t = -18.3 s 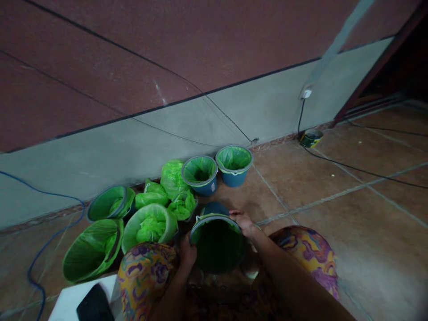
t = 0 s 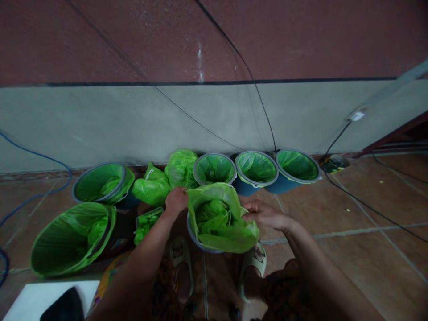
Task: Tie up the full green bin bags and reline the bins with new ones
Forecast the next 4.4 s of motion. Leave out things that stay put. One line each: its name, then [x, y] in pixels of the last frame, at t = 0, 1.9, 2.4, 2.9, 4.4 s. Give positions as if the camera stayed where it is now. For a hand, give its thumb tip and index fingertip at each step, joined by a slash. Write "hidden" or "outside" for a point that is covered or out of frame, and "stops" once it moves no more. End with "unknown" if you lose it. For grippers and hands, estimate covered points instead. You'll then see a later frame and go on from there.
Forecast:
left hand: [185, 193]/[188, 195] [189, 190]/[191, 194] [201, 209]/[199, 212] [191, 197]/[191, 202] [231, 193]/[227, 206]

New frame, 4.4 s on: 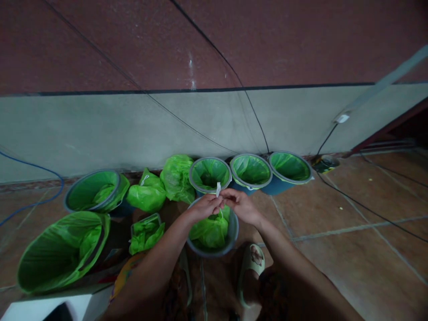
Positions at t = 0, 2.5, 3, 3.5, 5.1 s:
left hand: [225, 197]/[222, 210] [215, 187]/[214, 200] [218, 194]/[218, 199] [224, 202]/[222, 208] [218, 210]/[219, 212]
right hand: [223, 200]/[218, 199] [225, 196]/[226, 201] [213, 202]/[216, 208] [225, 189]/[222, 198] [224, 213]/[219, 216]

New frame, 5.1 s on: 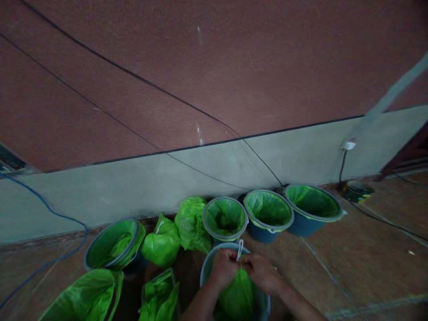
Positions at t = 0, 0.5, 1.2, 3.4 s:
full green drawstring bin bag: [237, 294] [240, 291] [240, 289] [237, 303]
left hand: [239, 264]/[241, 266] [234, 261]/[244, 257] [238, 252]/[242, 256] [244, 267]/[252, 261]

